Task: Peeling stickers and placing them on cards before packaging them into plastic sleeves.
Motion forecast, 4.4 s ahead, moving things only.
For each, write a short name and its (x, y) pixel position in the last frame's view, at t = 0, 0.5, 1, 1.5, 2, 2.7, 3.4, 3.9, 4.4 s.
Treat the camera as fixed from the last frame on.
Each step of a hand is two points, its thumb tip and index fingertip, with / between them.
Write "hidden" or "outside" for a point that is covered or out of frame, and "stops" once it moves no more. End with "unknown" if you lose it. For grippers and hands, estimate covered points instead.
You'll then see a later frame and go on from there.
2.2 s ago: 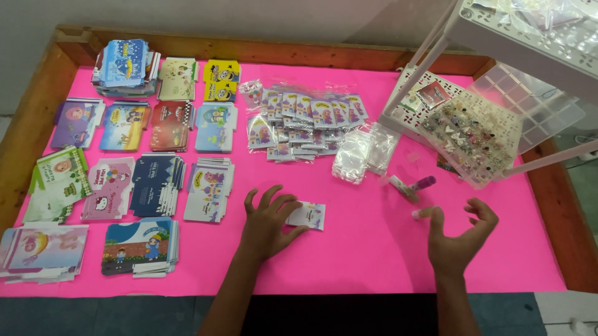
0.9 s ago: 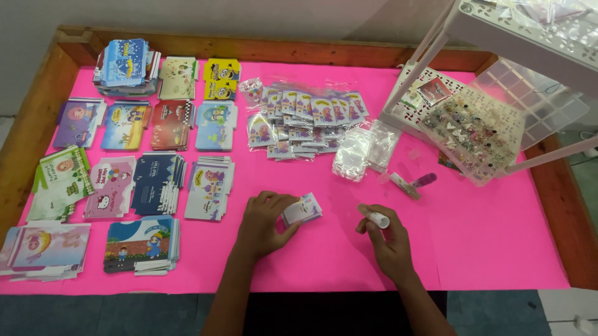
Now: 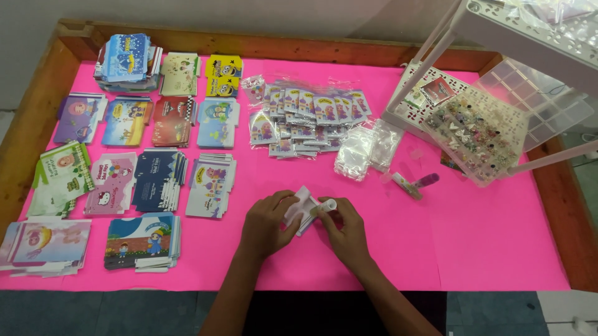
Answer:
small folded purple cartoon card: (302, 210) (304, 209) (303, 211) (297, 219) (297, 217) (297, 216) (297, 216) (303, 226) (302, 226)
green and white glue stick: (324, 207) (311, 221) (321, 209) (336, 207) (321, 208) (326, 216) (423, 208) stops
left hand: (301, 215)/(298, 201) (293, 211)/(298, 198) (291, 210)/(294, 184) (287, 209)/(291, 184) (289, 207)/(292, 184) (288, 206)/(291, 184) (287, 207)/(293, 193) (300, 219)/(297, 223) (302, 221)/(297, 220)
right hand: (317, 211)/(317, 201) (304, 228)/(307, 217) (313, 214)/(317, 203) (329, 210)/(332, 199) (315, 213)/(318, 201) (320, 221)/(324, 210) (405, 212)/(413, 201) (407, 217)/(425, 209) (328, 232)/(327, 218)

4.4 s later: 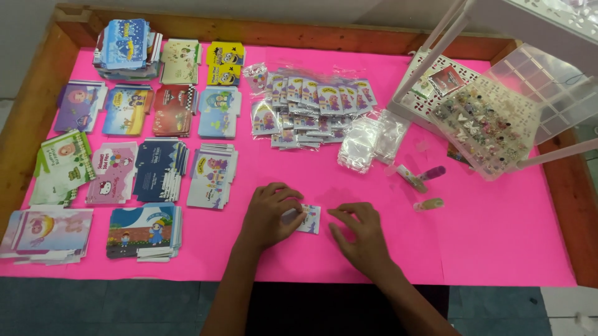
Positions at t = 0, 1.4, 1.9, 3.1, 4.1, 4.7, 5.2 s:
small folded purple cartoon card: (305, 218) (300, 215) (300, 192) stops
left hand: (304, 213)/(300, 213) (285, 229)/(288, 190) (314, 196)/(307, 205) (296, 192)/(300, 196) stops
right hand: (330, 225)/(330, 211) (312, 219)/(313, 197) (305, 209)/(314, 209) (345, 172)/(349, 160) (353, 160)/(357, 161) (349, 168)/(355, 168) (346, 177)/(353, 175)

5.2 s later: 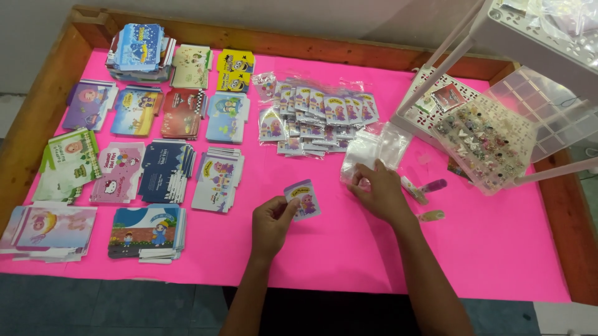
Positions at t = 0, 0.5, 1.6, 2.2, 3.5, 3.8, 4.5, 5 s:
small folded purple cartoon card: (303, 200) (302, 199) (310, 212) (306, 205) (314, 214) (312, 186) stops
clear plastic sleeve: (358, 163) (358, 163) (354, 177) (309, 190) (297, 198) (302, 221) (304, 219) (308, 220)
left hand: (299, 200)/(302, 203) (299, 201)/(302, 204) (306, 214)/(304, 217) (305, 208)/(306, 210) (292, 202)/(296, 195) (302, 207)/(302, 202) (304, 207)/(307, 204) (306, 207)/(306, 196)
right hand: (349, 187)/(356, 186) (349, 193)/(357, 192) (346, 193)/(351, 191) (326, 194)/(324, 186) (317, 212)/(321, 213) (320, 185)/(320, 194) stops

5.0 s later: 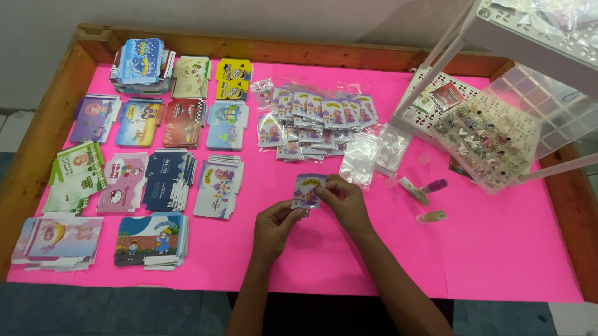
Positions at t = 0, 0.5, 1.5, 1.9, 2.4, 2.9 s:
small folded purple cartoon card: (309, 191) (308, 196) (300, 224) (299, 228) (298, 224) (320, 163)
clear plastic sleeve: (306, 224) (309, 226) (300, 220) (299, 224) (298, 220) (320, 160)
left hand: (304, 211)/(304, 200) (305, 210)/(307, 201) (298, 207)/(300, 196) (301, 210)/(298, 193) (292, 206)/(295, 204) (283, 201)/(289, 193)
right hand: (315, 190)/(317, 194) (315, 187)/(318, 171) (307, 214)/(303, 200) (305, 211)/(306, 208) (308, 221)/(309, 215) (329, 160)/(333, 155)

